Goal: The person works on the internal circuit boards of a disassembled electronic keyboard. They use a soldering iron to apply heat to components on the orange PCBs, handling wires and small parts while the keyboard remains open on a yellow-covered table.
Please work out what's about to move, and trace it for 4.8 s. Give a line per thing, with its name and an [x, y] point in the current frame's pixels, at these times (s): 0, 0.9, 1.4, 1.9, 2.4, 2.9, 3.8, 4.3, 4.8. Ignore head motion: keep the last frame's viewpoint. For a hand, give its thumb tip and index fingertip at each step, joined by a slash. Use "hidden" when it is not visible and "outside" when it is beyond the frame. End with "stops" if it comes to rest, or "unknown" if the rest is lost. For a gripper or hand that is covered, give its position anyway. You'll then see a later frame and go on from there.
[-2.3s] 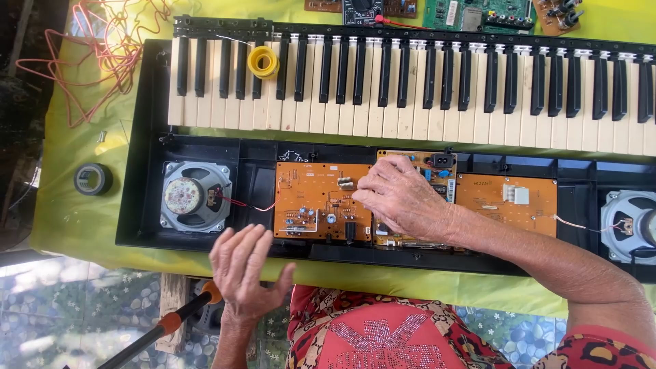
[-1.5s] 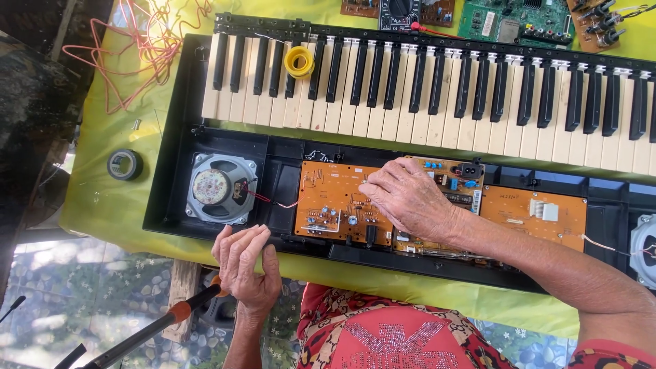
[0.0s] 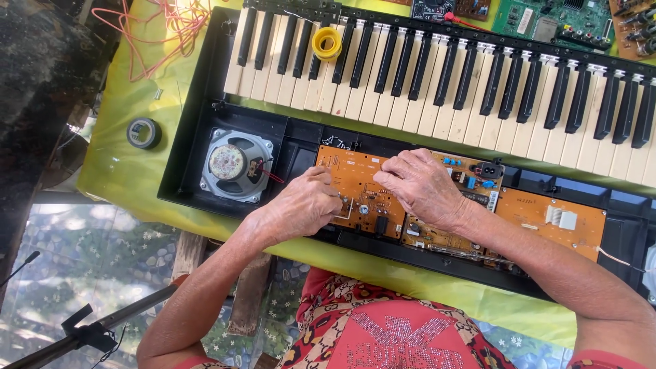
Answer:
left hand: [333, 218]/[328, 215] [332, 217]/[325, 216] [334, 217]/[328, 217] [335, 216]/[327, 218] [334, 216]/[328, 218] [336, 216]/[331, 218] [340, 219]/[343, 214] stops
right hand: [388, 179]/[384, 178] [391, 179]/[381, 179] [391, 180]/[381, 179] [392, 179]/[383, 179] [392, 180]/[384, 180] [389, 182]/[382, 180] [420, 232]/[412, 224] [416, 224]/[414, 224] [415, 223]/[413, 223]

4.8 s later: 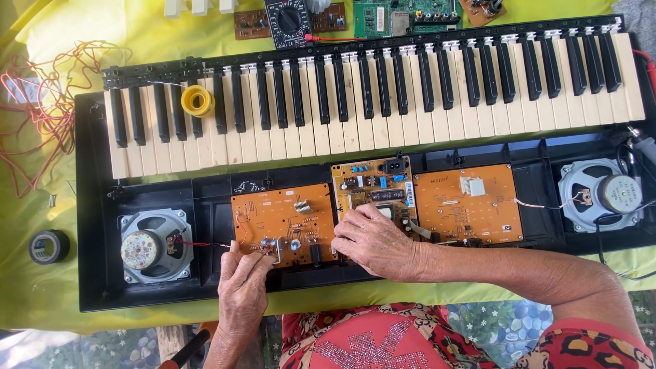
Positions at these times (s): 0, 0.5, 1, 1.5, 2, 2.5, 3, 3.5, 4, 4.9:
right hand: [343, 240]/[341, 241] [352, 246]/[341, 247] [360, 247]/[342, 248] [349, 301]/[338, 249] [359, 287]/[339, 245] [358, 285]/[338, 245] [360, 285]/[339, 245] [359, 286]/[339, 244] [359, 284]/[338, 245] [330, 264]/[325, 235]

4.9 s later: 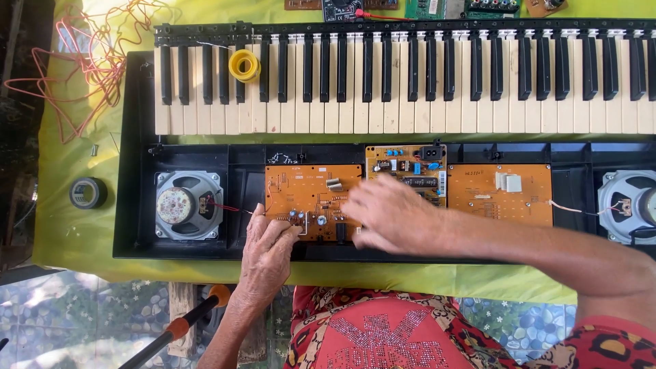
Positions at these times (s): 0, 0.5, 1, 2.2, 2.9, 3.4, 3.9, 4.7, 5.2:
left hand: [294, 233]/[298, 229] [271, 239]/[266, 226] [251, 237]/[253, 229] [309, 243]/[315, 235] [345, 239]/[344, 237] [318, 238]/[321, 234] [307, 242]/[309, 237] [298, 237]/[300, 231] [298, 237]/[296, 232]
right hand: [354, 243]/[353, 214] [271, 143]/[283, 148] [267, 140]/[281, 150] [309, 244]/[300, 233] [345, 231]/[351, 231] [351, 237]/[367, 237] [350, 235]/[369, 237] [346, 235]/[360, 236] [350, 240]/[357, 238]

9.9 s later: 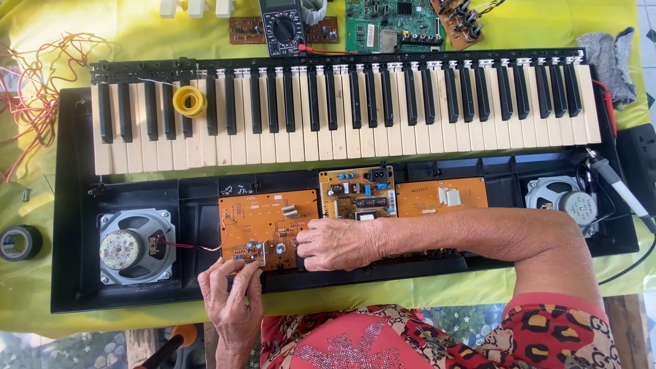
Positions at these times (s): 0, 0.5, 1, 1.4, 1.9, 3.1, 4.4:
left hand: [260, 268]/[257, 262] [259, 267]/[257, 261] [258, 267]/[257, 260] [259, 266]/[258, 259] [259, 268]/[258, 261] [304, 268]/[302, 258] [250, 270]/[247, 265]

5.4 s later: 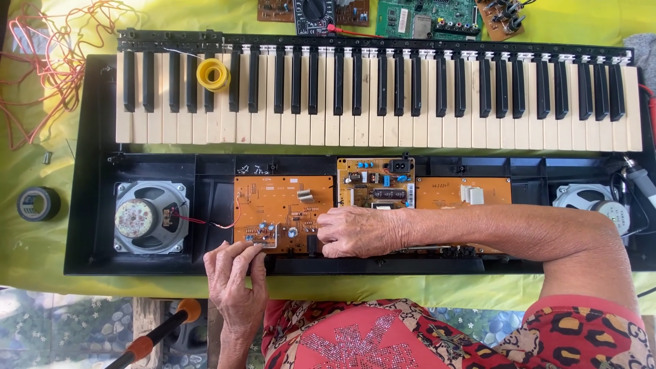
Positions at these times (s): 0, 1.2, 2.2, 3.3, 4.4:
left hand: [261, 252]/[260, 246] [264, 251]/[261, 245] [264, 252]/[263, 246] [353, 288]/[357, 271] [321, 270]/[326, 270]
right hand: [325, 245]/[334, 247] [328, 242]/[333, 246] [320, 246]/[336, 246] [368, 279]/[362, 272] outside

